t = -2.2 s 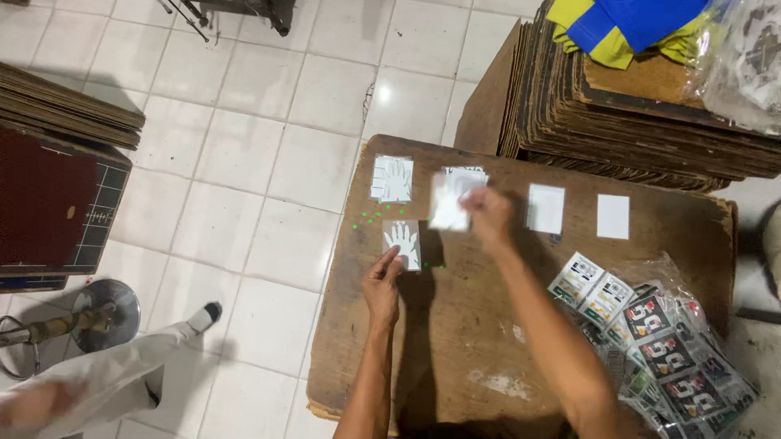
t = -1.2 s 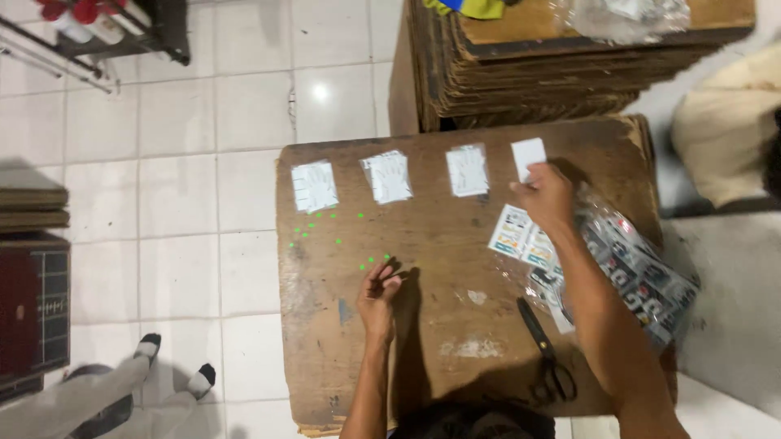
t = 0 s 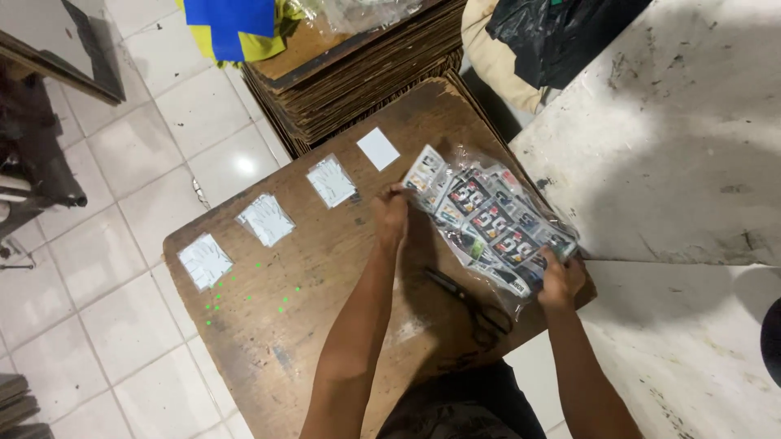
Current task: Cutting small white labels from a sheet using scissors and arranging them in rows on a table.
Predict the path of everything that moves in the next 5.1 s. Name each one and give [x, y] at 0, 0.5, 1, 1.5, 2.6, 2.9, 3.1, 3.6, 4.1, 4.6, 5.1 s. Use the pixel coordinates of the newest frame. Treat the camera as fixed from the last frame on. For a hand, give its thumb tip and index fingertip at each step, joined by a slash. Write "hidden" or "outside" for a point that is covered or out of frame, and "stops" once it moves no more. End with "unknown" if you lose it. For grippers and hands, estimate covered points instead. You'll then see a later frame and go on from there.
black scissors: [471, 305] [471, 305] [471, 305] [471, 305] [471, 305] [473, 297] [468, 299] [425, 343] [393, 335] [391, 324] [391, 322]
clear plastic bag of printed labels: [498, 229] [523, 234] [519, 239] [515, 229] stops
white label strip with pale printed front: [430, 180] [474, 169] [480, 149] [370, 260] [348, 306] [349, 302] [346, 301] [338, 298] stops
left hand: [407, 190]/[405, 186] [450, 167]/[453, 160] [456, 137]/[457, 126] [445, 305]/[439, 313] [372, 306]/[354, 303] [371, 307]/[353, 300] [370, 305]/[354, 297] [365, 295]/[352, 291] [361, 291]/[350, 286] [367, 289]/[350, 286] [368, 290]/[351, 287]
right hand: [537, 248]/[555, 258] [557, 262]/[572, 273] [538, 255]/[577, 267] [501, 269]/[455, 275] [502, 343]/[501, 327] [490, 340]/[486, 303] [480, 339]/[482, 298] [449, 360]/[440, 336] [408, 349]/[403, 332] [400, 337]/[401, 323] [400, 339]/[403, 323]

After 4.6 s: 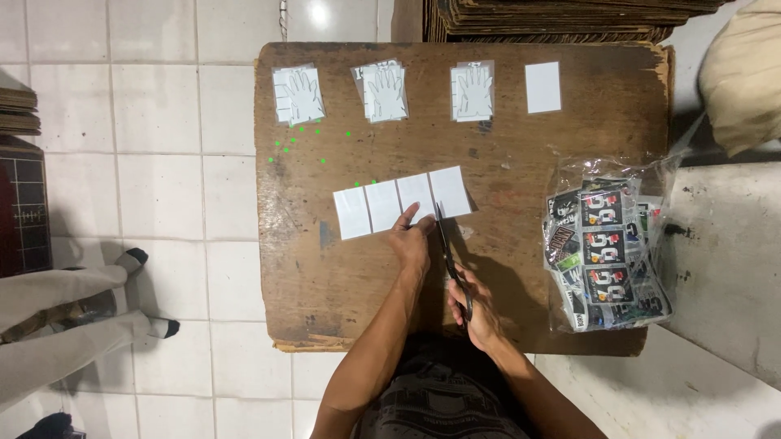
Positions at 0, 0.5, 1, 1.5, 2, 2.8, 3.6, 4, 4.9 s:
black scissors: [451, 266] [450, 263] [448, 257] [447, 244] [449, 228] [466, 295] [449, 268] [444, 263] [446, 246]
white label strip with pale printed front: [402, 201] [403, 203] [403, 208] [404, 212] [392, 220] [417, 201] [419, 204] [412, 202] [415, 211]
left hand: [434, 217]/[416, 203] [435, 219]/[417, 205] [434, 225]/[418, 210] [437, 228]/[420, 212] [440, 233]/[424, 219] [432, 217]/[419, 205] [435, 222]/[422, 208] [430, 220]/[414, 206] [437, 226]/[422, 211]
right hand: [450, 281]/[450, 267] [446, 283]/[451, 269] [447, 275]/[452, 261] [446, 260]/[451, 248] [445, 243]/[454, 227] [471, 317]/[469, 294] [448, 291]/[454, 271] [444, 284]/[450, 268] [445, 263]/[452, 249]

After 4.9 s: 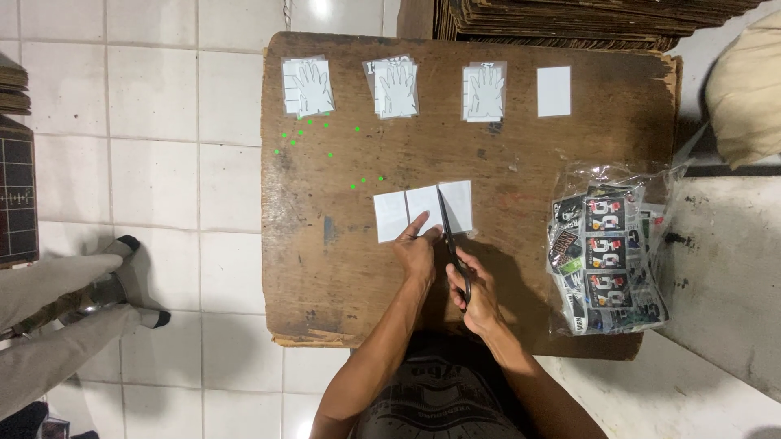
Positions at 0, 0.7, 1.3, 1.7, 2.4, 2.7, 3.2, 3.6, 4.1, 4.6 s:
black scissors: [451, 249] [467, 230] [473, 290] [461, 278] [453, 275] [449, 271] [451, 258] [450, 246] [523, 264] [522, 252]
white label strip with pale printed front: [420, 211] [420, 218] [434, 202] [439, 204] [437, 205] [434, 206] [428, 211] [426, 213] [435, 213] [420, 214]
left hand: [441, 227]/[426, 212] [442, 231]/[435, 220] [434, 220]/[422, 206] [437, 225]/[425, 210] [438, 227]/[426, 210] [436, 227]/[423, 210] [444, 233]/[428, 215] [444, 235]/[429, 216] [447, 229]/[415, 210] [425, 233]/[410, 225]
right hand: [448, 265]/[455, 251] [449, 239]/[471, 218] [476, 306]/[475, 280] [462, 296]/[459, 277] [452, 294]/[457, 274] [452, 292]/[457, 271] [452, 275]/[457, 261] [451, 258]/[456, 246] [495, 276]/[519, 259] [454, 224]/[470, 187]

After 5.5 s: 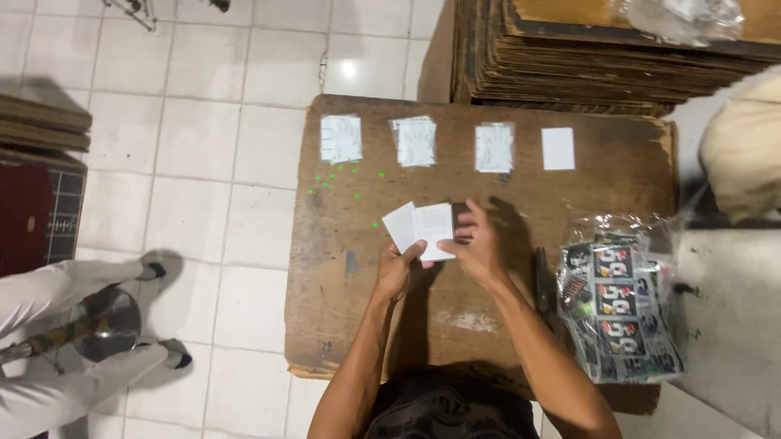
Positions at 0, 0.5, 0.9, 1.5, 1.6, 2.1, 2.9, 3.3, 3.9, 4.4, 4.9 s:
clear plastic bag of printed labels: [616, 301] [616, 301] [616, 301] [616, 301] [616, 301] [616, 301] [616, 301] [616, 301] [616, 301] [611, 306] [600, 302]
white label strip with pale printed front: [399, 226] [327, 227] [308, 234] [337, 205] [340, 206] [382, 199] [433, 191] [533, 150] [557, 151] stops
small white label: hidden [358, 221] [354, 229] [368, 193] [373, 195] [413, 195] [493, 151] stops
small white label: hidden hidden [333, 218] [415, 155] [418, 145] stops
small white label: [434, 230] [380, 173] [348, 142] stops
white label strip with black 59 print: [615, 299] [615, 299] [615, 299] [615, 299] [615, 299] [615, 299] [615, 299] [615, 299] [615, 299] [609, 294] [619, 262]
left hand: [427, 240]/[425, 235] [360, 232]/[351, 229] [350, 232]/[333, 228] [374, 207]/[363, 206] [377, 207]/[365, 205] [411, 207]/[405, 207] [446, 214]/[438, 207] [457, 221]/[441, 199] [487, 220]/[480, 206] [608, 243]/[612, 223] [598, 227]/[585, 224]
right hand: [439, 245]/[472, 201] [395, 175]/[397, 168] [366, 162]/[375, 156] [429, 163]/[430, 157] [431, 151]/[434, 143] [473, 172]/[475, 163] [459, 196]/[462, 187] [552, 169]/[550, 160] [557, 269]/[565, 259] [622, 361]/[646, 387] [628, 357]/[651, 378]

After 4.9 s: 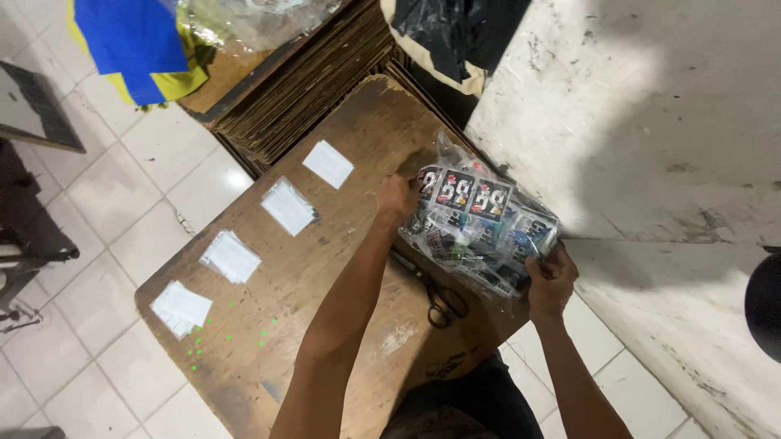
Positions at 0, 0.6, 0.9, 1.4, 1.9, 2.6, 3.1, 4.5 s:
black scissors: [430, 287] [430, 287] [430, 287] [430, 287] [430, 287] [422, 291] [416, 330] [347, 357]
white label strip with black 59 print: [456, 191] [334, 322] [324, 336] [331, 322] [336, 321] [311, 326] [312, 312] [280, 326]
left hand: [418, 184]/[411, 187] [308, 356]/[317, 347] [289, 383]/[294, 374] [303, 394]/[301, 399] [356, 321]/[338, 313] [332, 325]/[310, 321] [330, 310]/[316, 304] [300, 329]/[285, 323]
right hand: [527, 254]/[559, 250] [389, 265]/[380, 271] [355, 286]/[358, 285] [366, 292]/[370, 285] [368, 297]/[372, 288] [427, 325]/[431, 285] [426, 356]/[418, 330] [369, 391]/[361, 353]

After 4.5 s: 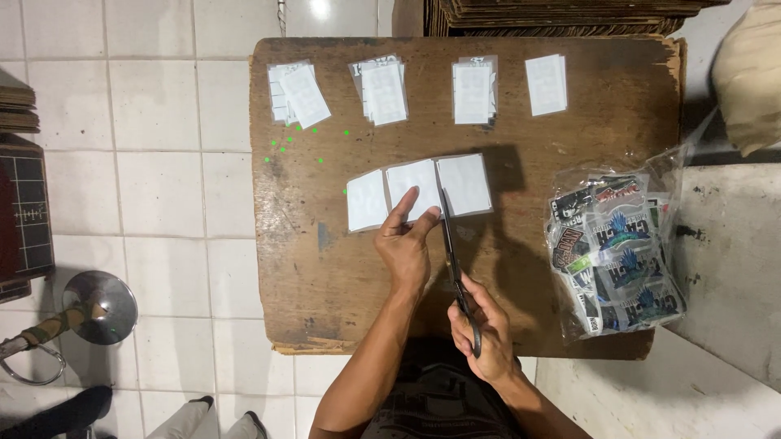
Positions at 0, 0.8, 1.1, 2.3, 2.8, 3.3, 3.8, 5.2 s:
black scissors: [455, 268] [461, 263] [463, 259] [501, 202] [475, 303] [459, 273] [458, 270] [476, 258]
white label strip with black 59 print: [415, 190] [422, 202] [428, 210] [437, 223] [438, 188] [445, 197] [440, 198] [410, 224]
left hand: [435, 210]/[414, 190] [444, 221]/[425, 200] [449, 228]/[431, 209] [438, 240]/[422, 219] [441, 206]/[417, 183] [443, 214]/[419, 191] [443, 217]/[421, 195] [422, 240]/[398, 217]
right hand: [452, 311]/[456, 272] [458, 295]/[461, 262] [459, 287]/[460, 257] [469, 242]/[508, 203] [487, 344]/[480, 301] [467, 312]/[463, 276] [459, 313]/[463, 278] [470, 282]/[480, 256]

